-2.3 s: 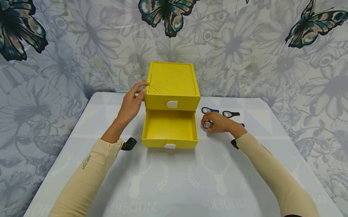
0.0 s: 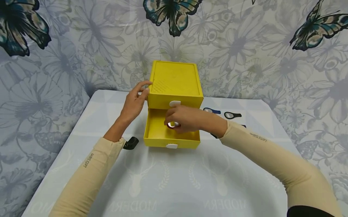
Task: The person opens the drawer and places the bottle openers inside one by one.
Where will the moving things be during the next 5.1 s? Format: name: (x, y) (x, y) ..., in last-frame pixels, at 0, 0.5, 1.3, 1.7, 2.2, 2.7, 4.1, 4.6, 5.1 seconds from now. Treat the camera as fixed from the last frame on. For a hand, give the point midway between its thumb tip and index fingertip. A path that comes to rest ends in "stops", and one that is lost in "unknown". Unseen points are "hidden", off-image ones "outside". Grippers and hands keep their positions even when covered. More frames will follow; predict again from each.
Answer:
red bottle opener: (176, 125) (164, 131) stops
blue bottle opener: (241, 125) (241, 125) (241, 125) (241, 125) (241, 125) (241, 125) (234, 125) (233, 125) (232, 122)
right hand: (169, 130) (158, 135) (159, 131) (173, 127) (188, 120) (204, 115) (231, 127) (230, 128) (227, 124)

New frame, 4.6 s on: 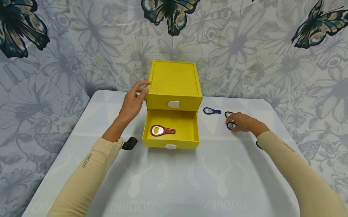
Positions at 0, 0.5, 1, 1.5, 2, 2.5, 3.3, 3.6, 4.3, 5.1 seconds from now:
blue bottle opener: (233, 125) (232, 122) (226, 119) (217, 120) (199, 122) (178, 126) (177, 126) (176, 122) (179, 121) (179, 121)
right hand: (231, 128) (228, 124) (221, 122) (211, 122) (193, 125) (173, 128) (173, 127) (176, 124) (184, 150) (175, 149)

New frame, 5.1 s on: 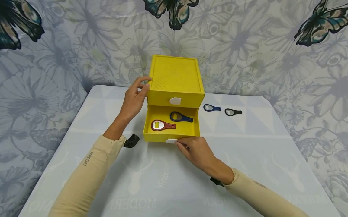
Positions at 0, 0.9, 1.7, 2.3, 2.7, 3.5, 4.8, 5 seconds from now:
yellow drawer with white handle: (172, 125) (173, 115) stops
yellow drawer with white handle: hidden (170, 123) (170, 123) (171, 123) (171, 123) (171, 127) (172, 140) (172, 141)
right hand: (176, 146) (176, 119) (177, 122) (175, 124) (175, 124) (176, 133) (178, 161) (178, 164)

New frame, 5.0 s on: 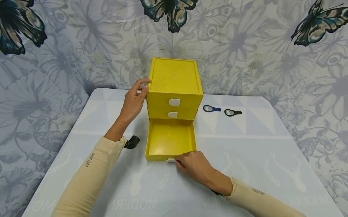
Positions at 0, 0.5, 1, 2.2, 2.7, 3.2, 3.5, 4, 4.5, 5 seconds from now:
blue bottle opener: (212, 109) (212, 109) (212, 109) (210, 109) (210, 109) (211, 112) (210, 113) (209, 120) (203, 129) (193, 133)
right hand: (178, 164) (184, 152) (200, 134) (207, 111) (207, 110) (208, 114) (206, 116) (205, 123) (198, 131) (187, 136)

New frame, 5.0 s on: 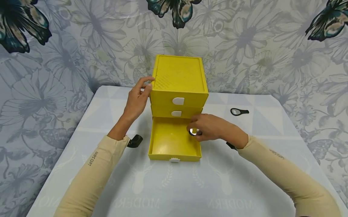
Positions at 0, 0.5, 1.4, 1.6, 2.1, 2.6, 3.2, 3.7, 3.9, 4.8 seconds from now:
blue bottle opener: (197, 133) (178, 136) (168, 143) (162, 143) (164, 146) stops
right hand: (191, 136) (173, 139) (164, 147) (158, 146) (170, 139) (186, 134) (200, 125) (218, 117) (225, 115) (233, 114)

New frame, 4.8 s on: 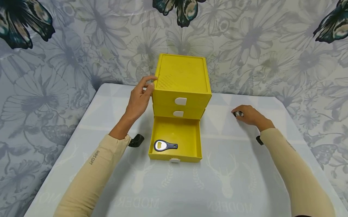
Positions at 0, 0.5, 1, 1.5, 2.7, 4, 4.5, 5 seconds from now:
black bottle opener: (240, 114) (240, 116) (235, 116) (229, 119) (196, 136) (181, 137) (183, 137) (184, 137)
right hand: (235, 115) (235, 117) (230, 117) (223, 120) (188, 137) (174, 138) (177, 135) (184, 144)

